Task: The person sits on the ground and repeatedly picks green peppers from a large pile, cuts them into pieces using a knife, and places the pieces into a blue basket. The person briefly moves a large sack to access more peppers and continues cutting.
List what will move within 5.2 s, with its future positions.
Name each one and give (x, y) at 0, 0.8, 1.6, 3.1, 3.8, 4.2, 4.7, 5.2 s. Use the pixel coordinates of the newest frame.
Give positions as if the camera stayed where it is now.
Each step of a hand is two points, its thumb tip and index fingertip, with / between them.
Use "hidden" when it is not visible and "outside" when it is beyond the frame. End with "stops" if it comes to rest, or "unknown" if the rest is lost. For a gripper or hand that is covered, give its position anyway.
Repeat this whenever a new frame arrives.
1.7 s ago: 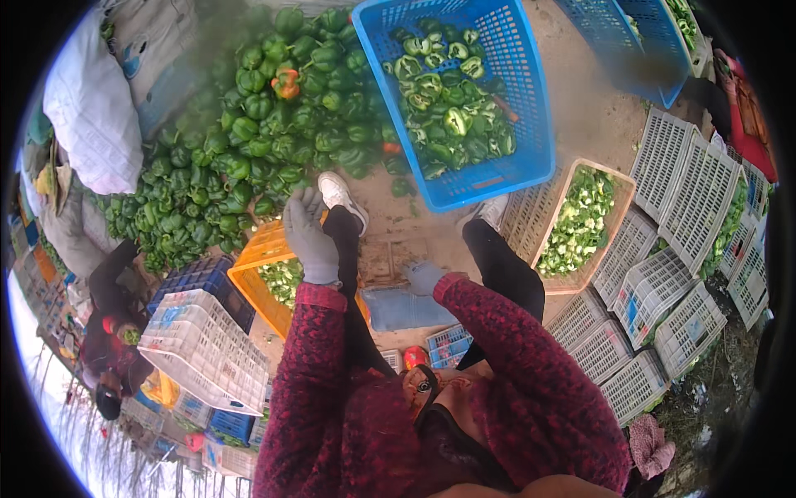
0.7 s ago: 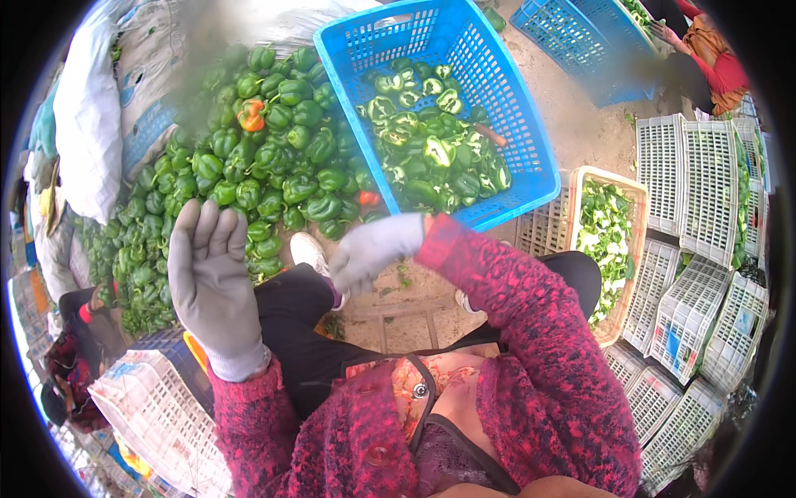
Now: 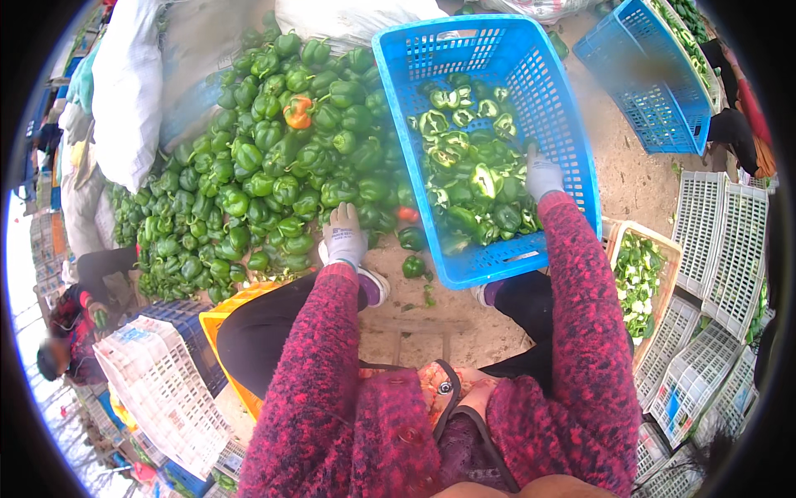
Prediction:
knife with wooden handle: (527, 159) (554, 176) (499, 182) hidden (536, 182) (532, 187) (543, 206) (692, 248)
green bell pepper: (341, 204) (486, 249) (514, 235) (501, 210) (497, 195) (514, 217) (532, 236) (501, 207)
left hand: (360, 231)/(353, 207) (448, 225)/(476, 186) (469, 198)/(514, 194) (487, 190)/(476, 165) (474, 206)/(486, 164) (488, 219)/(505, 181) (496, 223)/(510, 195) (487, 198)/(481, 175)
right hand: (534, 173)/(534, 146) (527, 258)/(521, 224) (514, 227)/(506, 201) (497, 225)/(508, 219) (522, 194)/(522, 180) (514, 215)/(516, 200) (539, 215)/(523, 224) (683, 246)/(674, 246)

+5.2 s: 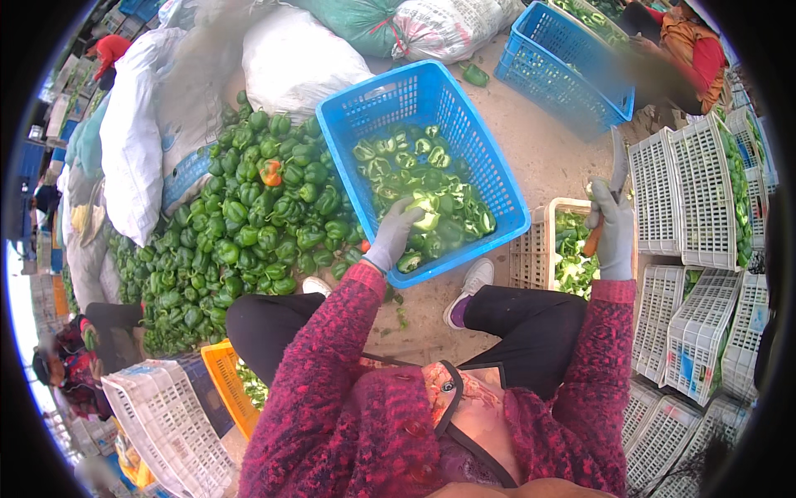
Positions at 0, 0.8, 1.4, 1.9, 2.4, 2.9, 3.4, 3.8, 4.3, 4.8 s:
knife with wooden handle: (612, 189) (498, 235) (406, 247) (430, 229) (453, 214) (473, 200) (465, 204) (459, 208) (620, 227) hidden
green bell pepper: (422, 210) (406, 189) hidden hidden hidden hidden hidden hidden hidden hidden
green bell pepper: hidden (331, 198) (379, 215) (401, 215) (423, 216) (425, 224) (422, 234) (416, 233) (432, 230) (432, 230)
green pepper half: hidden hidden hidden hidden hidden hidden hidden hidden (479, 210) (468, 198)
left hand: (415, 209)/(412, 195) (346, 208)/(330, 189) (343, 207)/(374, 202) (369, 210)/(402, 206) (392, 199)/(418, 205) (405, 205)/(428, 201) (409, 204)/(430, 217) (400, 210)/(427, 216) (369, 177)/(367, 173) (303, 183)/(306, 175)
right hand: (597, 189)/(593, 195) (483, 246)/(481, 232) (415, 254)/(418, 242) (429, 242)/(430, 237) (426, 239)/(443, 199) (461, 190)/(449, 193) (428, 230)/(437, 216) (444, 200)/(441, 206) (602, 237)/(608, 233) (466, 201)/(471, 200)

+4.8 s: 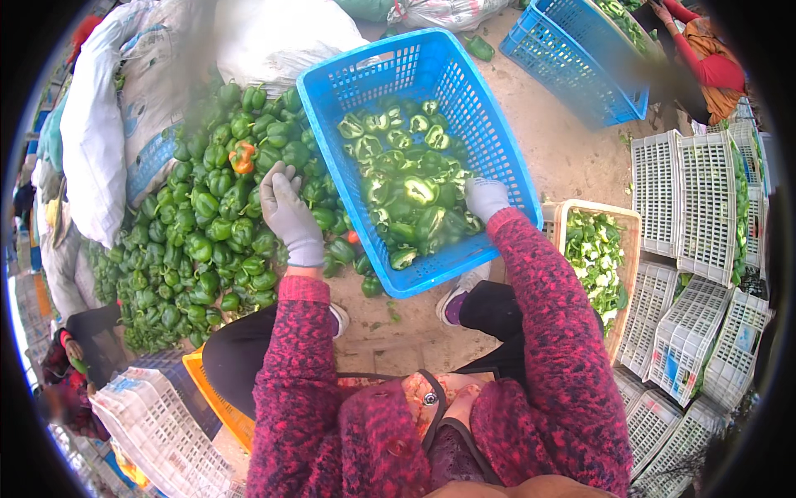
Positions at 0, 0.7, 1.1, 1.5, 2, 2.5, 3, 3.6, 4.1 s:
knife with wooden handle: hidden hidden (469, 208) (585, 176) (642, 253) (413, 213) (427, 235) (441, 220) hidden
green pepper half: (470, 188) (460, 228) (450, 250) (427, 209) hidden hidden hidden hidden hidden
green bell pepper: hidden hidden hidden hidden (281, 220) (302, 193) (390, 212) (385, 218) (419, 242)
left hand: (281, 176)/(285, 164) (460, 230)/(455, 214) (447, 237)/(450, 223) (420, 191)/(410, 179) (291, 216)/(276, 223) (276, 201)/(286, 199) (367, 202)/(377, 198) (373, 204)/(394, 186) (421, 224)/(434, 235)
right hand: (467, 190)/(472, 188) (465, 239)/(473, 225) (460, 228)/(468, 231) (571, 200)/(577, 203) (634, 262)/(630, 256) (406, 229)/(405, 217) (420, 254)/(423, 244) (430, 220)/(419, 229) (429, 249)/(437, 207)

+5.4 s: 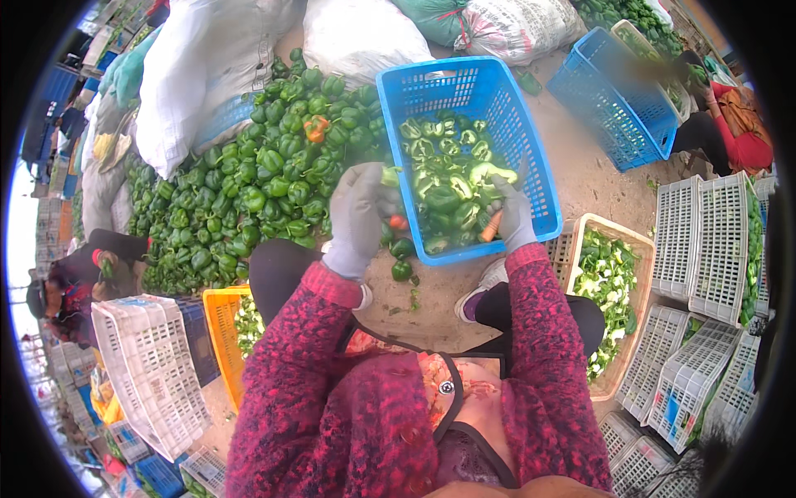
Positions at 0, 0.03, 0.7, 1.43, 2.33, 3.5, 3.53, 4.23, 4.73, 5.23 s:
knife with wooden handle: (510, 199) (510, 200) (525, 181) (453, 192) (469, 215) hidden hidden hidden hidden (501, 203)
green bell pepper: hidden hidden (290, 171) (420, 172) (448, 195) (443, 211) (445, 212) (454, 192) (448, 218) (462, 220)
left hand: (374, 171)/(381, 174) (336, 180)/(345, 181) (301, 171)/(288, 170) (395, 173)/(406, 161) (432, 190)/(444, 184) (444, 198)/(448, 191) (442, 199)/(449, 190) (435, 217)/(447, 167) (440, 223)/(454, 195) (449, 217)/(461, 200)
right hand: (496, 176)/(493, 180) (494, 181)/(494, 185) (525, 176)/(509, 170) (435, 217)/(426, 211) (455, 225)/(450, 219) (448, 225)/(448, 223) (451, 221)/(449, 222) (454, 207)/(465, 180) (448, 223)/(453, 201) (498, 199)/(479, 200)

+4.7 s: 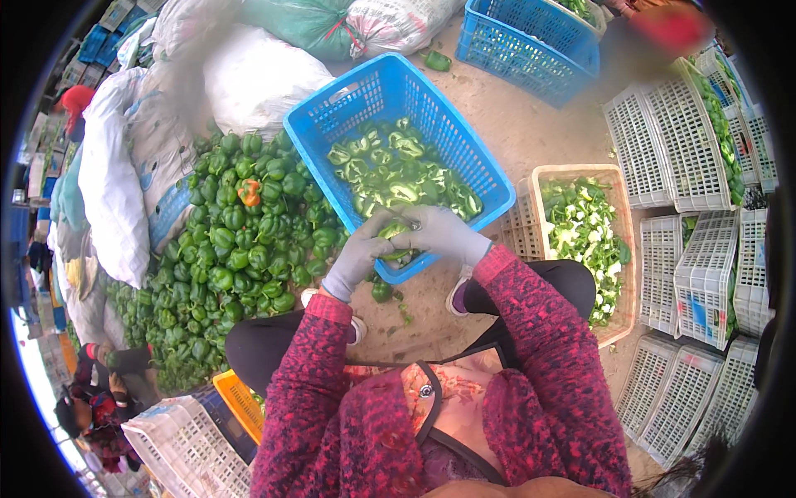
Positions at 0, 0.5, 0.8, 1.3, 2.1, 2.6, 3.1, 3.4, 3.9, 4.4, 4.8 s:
knife with wooden handle: hidden (439, 200) (624, 170) (618, 215) (400, 270) (421, 243) (439, 219) (434, 218) (427, 216) (614, 187) (598, 181)
green bell pepper: (382, 291) (382, 291) (382, 291) (382, 289) (378, 273) (390, 225) (396, 221) (408, 224) (405, 226) hidden hidden
left hand: (389, 242)/(394, 208) (395, 233)/(402, 210) (352, 205)/(351, 198) (392, 289)/(375, 293) (386, 265)/(353, 236) (399, 232)/(370, 207) (402, 240)/(394, 201) (405, 225)/(397, 208) (410, 223)/(403, 217) (349, 215)/(338, 206) (336, 249)/(326, 228)
right hand: (395, 240)/(394, 215) (433, 198)/(417, 205) (607, 170)/(602, 177) (604, 225)/(586, 203) (405, 287)/(409, 274) (409, 230)/(416, 229) (418, 212)/(416, 205) (407, 228)/(423, 207) (418, 220)/(424, 220) (608, 197)/(607, 197) (579, 192)/(579, 182)

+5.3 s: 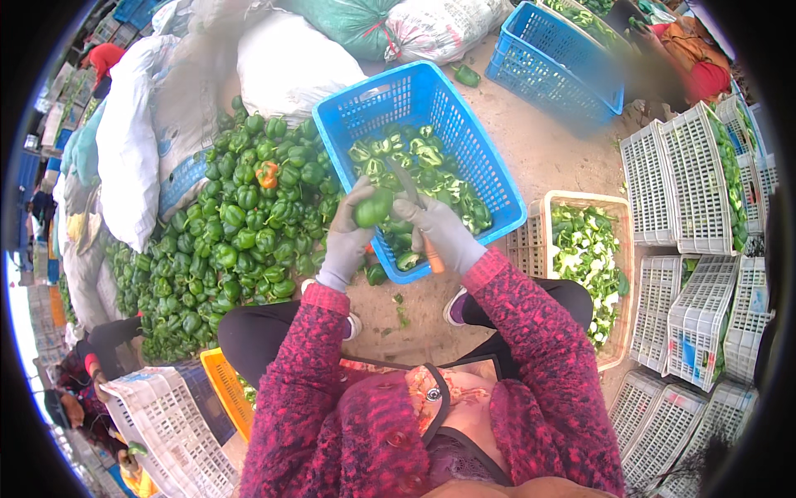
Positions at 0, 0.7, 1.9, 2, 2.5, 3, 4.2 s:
knife with wooden handle: (414, 203) (433, 245) hidden hidden (413, 208) (413, 212) (431, 232)
green bell pepper: (373, 208) (408, 230) (385, 216) (379, 219) (388, 217) (386, 226) (411, 255)
left hand: (375, 227)/(366, 191) (399, 215)/(405, 203) (389, 215)/(383, 205) (385, 216)/(375, 206) (389, 220)/(385, 219) (378, 231)/(383, 214) (402, 240)/(405, 236)
right hand: (399, 207)/(397, 205) (424, 252)/(430, 243) (408, 231)/(406, 226) (402, 233)/(399, 233) (404, 231)/(413, 202) (396, 218)/(394, 205) (416, 246)/(423, 247)

